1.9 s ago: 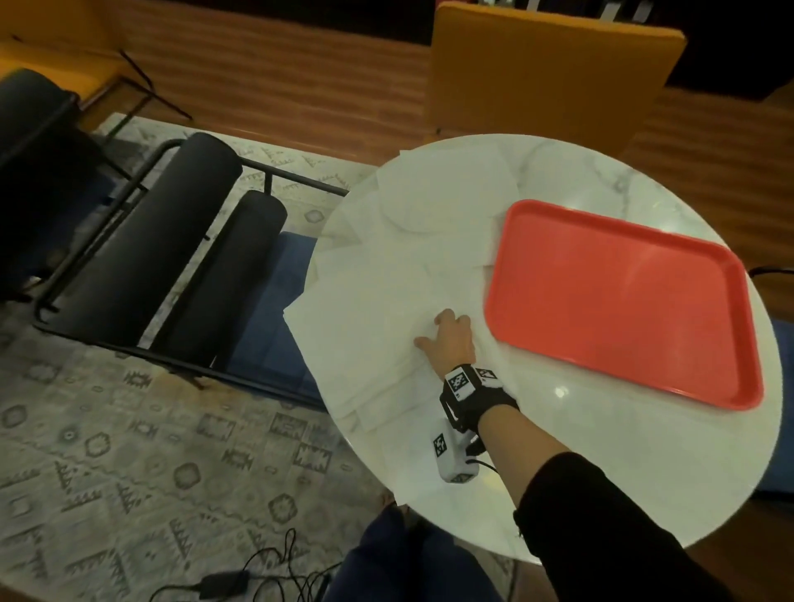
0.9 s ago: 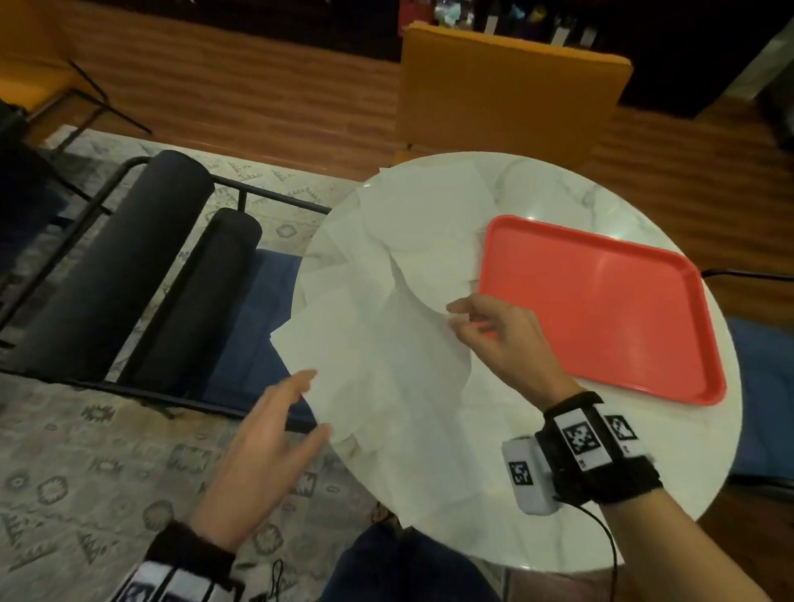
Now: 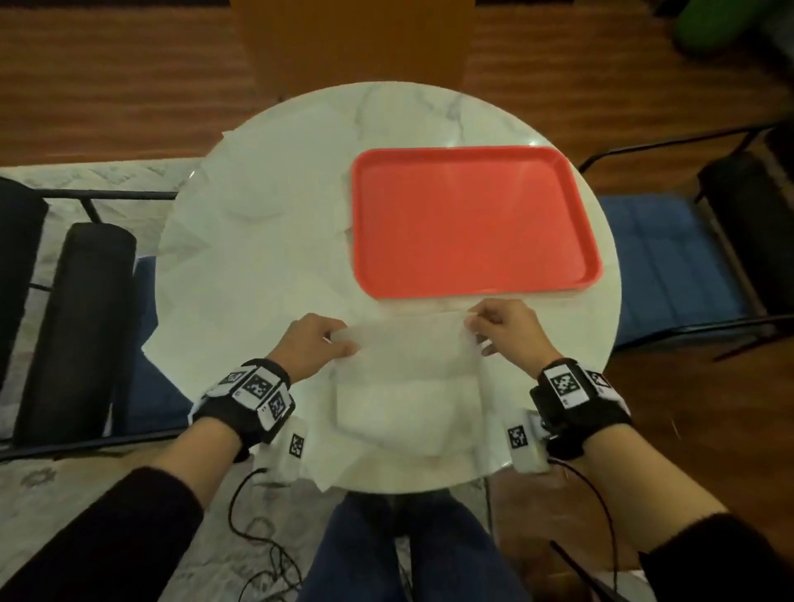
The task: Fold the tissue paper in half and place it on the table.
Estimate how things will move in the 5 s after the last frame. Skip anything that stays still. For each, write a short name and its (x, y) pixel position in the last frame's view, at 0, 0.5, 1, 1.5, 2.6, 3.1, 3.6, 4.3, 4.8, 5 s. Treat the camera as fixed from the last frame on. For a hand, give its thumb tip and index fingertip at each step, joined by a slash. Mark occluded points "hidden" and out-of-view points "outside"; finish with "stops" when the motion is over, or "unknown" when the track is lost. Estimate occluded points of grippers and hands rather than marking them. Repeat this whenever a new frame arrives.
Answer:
white tissue paper: (408, 382) (411, 397) (399, 401) (418, 402) (533, 339) (512, 336) stops
left hand: (358, 348)/(355, 352) (343, 425)/(365, 412) (394, 399)/(386, 362) (386, 420)/(372, 380) (296, 407)/(302, 403) unknown
right hand: (469, 319)/(467, 324) (477, 402)/(467, 397) (399, 391)/(396, 357) (459, 386)/(455, 362) (574, 328)/(570, 325) unknown

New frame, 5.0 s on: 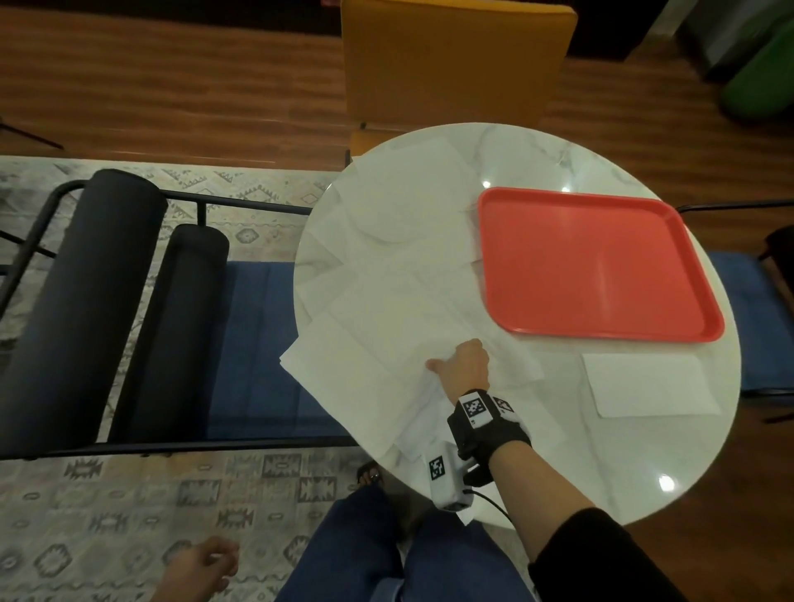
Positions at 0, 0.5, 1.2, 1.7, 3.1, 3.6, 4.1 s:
white tissue paper: (399, 338) (403, 347) (463, 370) (449, 378) (454, 410) (455, 410) (445, 409)
left hand: (230, 560)/(232, 562) (263, 421)/(270, 404) (417, 334)/(413, 335) (399, 343)/(398, 339) (424, 396)/(418, 362) (430, 406)/(430, 364) (403, 373)/(395, 352)
right hand: (426, 362)/(462, 352) (461, 330)/(458, 331) (542, 328)/(542, 339) (511, 349)/(508, 351) (488, 415)/(498, 380) (483, 415)/(496, 379) (481, 416)/(494, 381)

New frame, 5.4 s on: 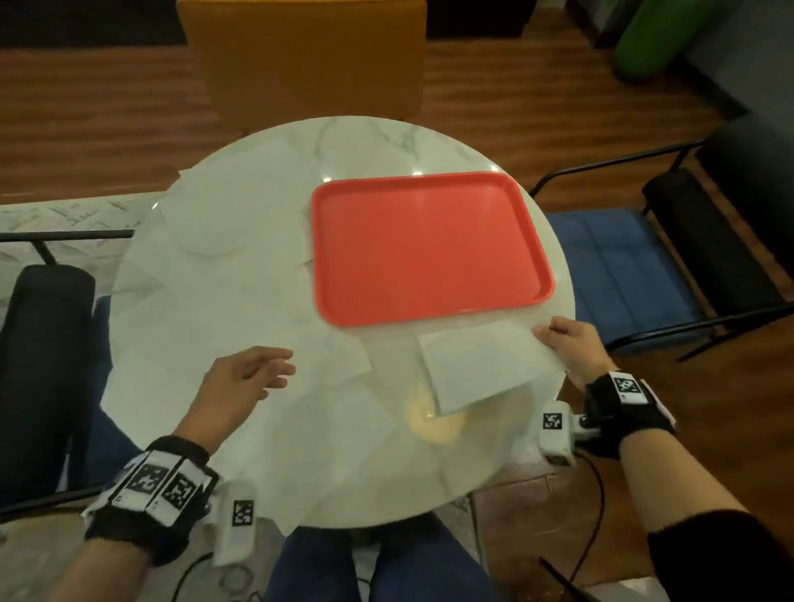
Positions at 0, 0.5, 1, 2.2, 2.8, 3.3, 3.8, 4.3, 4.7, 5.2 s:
white tissue paper: hidden hidden hidden hidden (216, 359) (213, 366) (196, 367) (245, 400) (268, 408) (272, 426)

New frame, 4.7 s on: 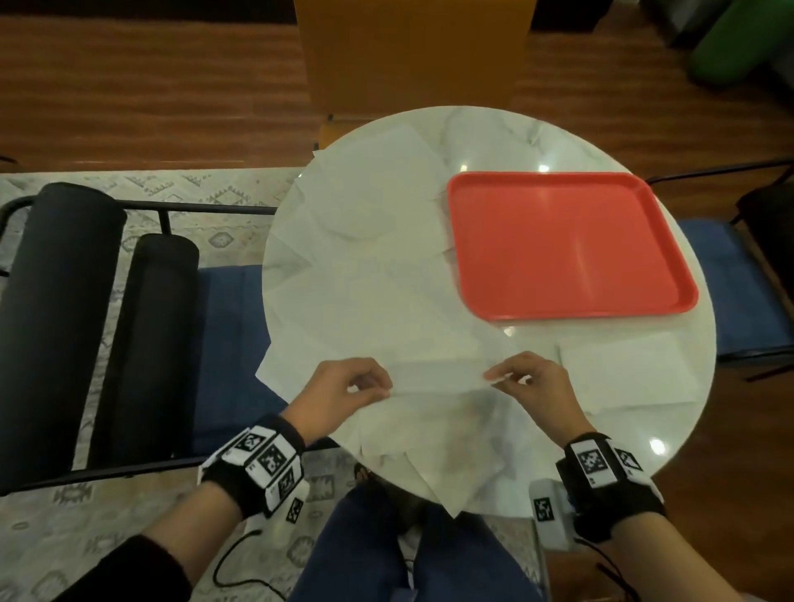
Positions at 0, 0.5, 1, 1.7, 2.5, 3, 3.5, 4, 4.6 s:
white tissue paper: (439, 395) (436, 413) (435, 411) (460, 399) (693, 370) (655, 381) (636, 379) stops
white tissue paper: hidden hidden hidden hidden hidden hidden (345, 368) (345, 368) (367, 351)
left hand: (387, 393)/(389, 390) (396, 393)/(400, 388) (417, 419)/(393, 383) (451, 376)/(445, 373) (586, 311)/(567, 338) (358, 430)/(369, 437) unknown
right hand: (493, 383)/(487, 378) (509, 395)/(480, 378) (465, 405)/(467, 368) (467, 397)/(468, 350) (708, 354)/(700, 355) (684, 370)/(694, 358) unknown

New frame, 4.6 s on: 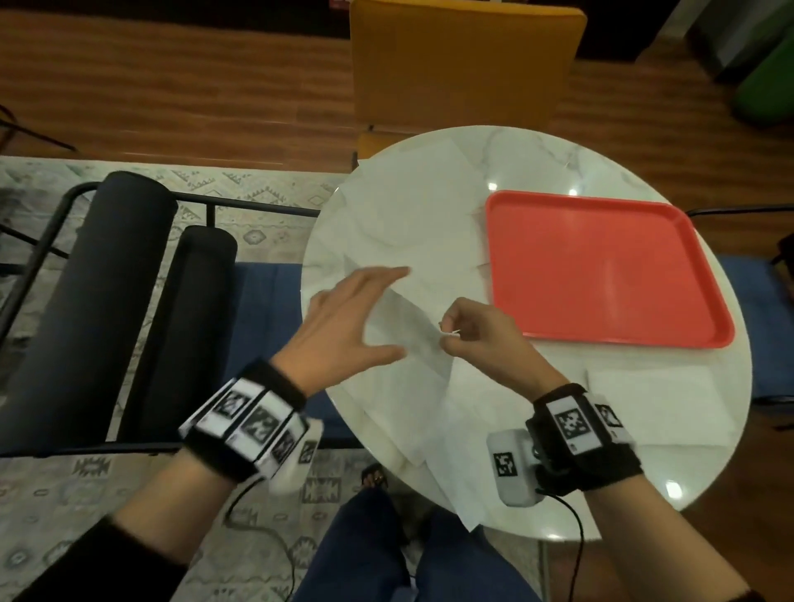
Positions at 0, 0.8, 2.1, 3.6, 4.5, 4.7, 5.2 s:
white tissue paper: (399, 354) (444, 357) (421, 385) (585, 380) (661, 408) stops
left hand: (410, 348)/(411, 273) (380, 321)/(384, 314) (414, 388)/(413, 352) (576, 335)/(568, 345) unknown
right hand: (444, 343)/(446, 338) (498, 332)/(486, 323) (430, 386)/(432, 351) (676, 374)/(661, 367) unknown

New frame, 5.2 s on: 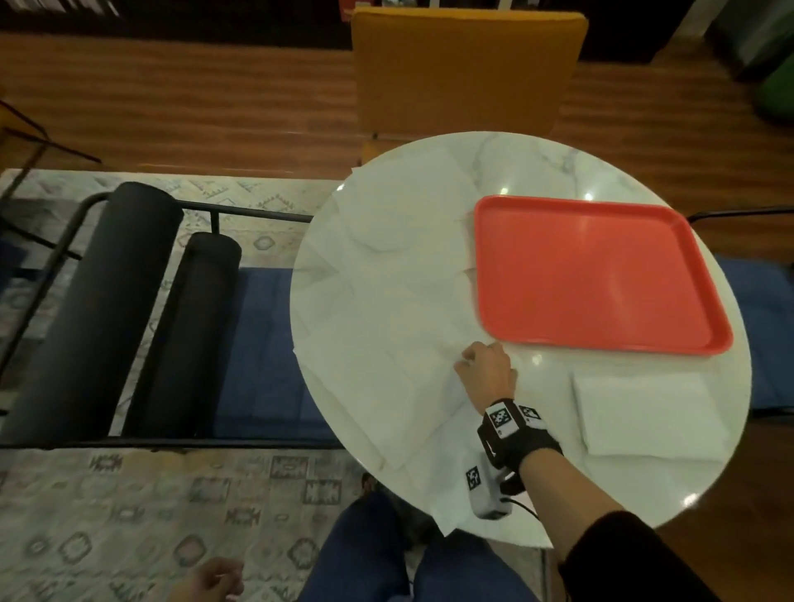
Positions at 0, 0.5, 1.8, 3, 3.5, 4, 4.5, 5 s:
white tissue paper: (403, 366) (415, 363) (398, 403) (415, 415) (432, 401) (546, 402) (636, 420) (632, 420)

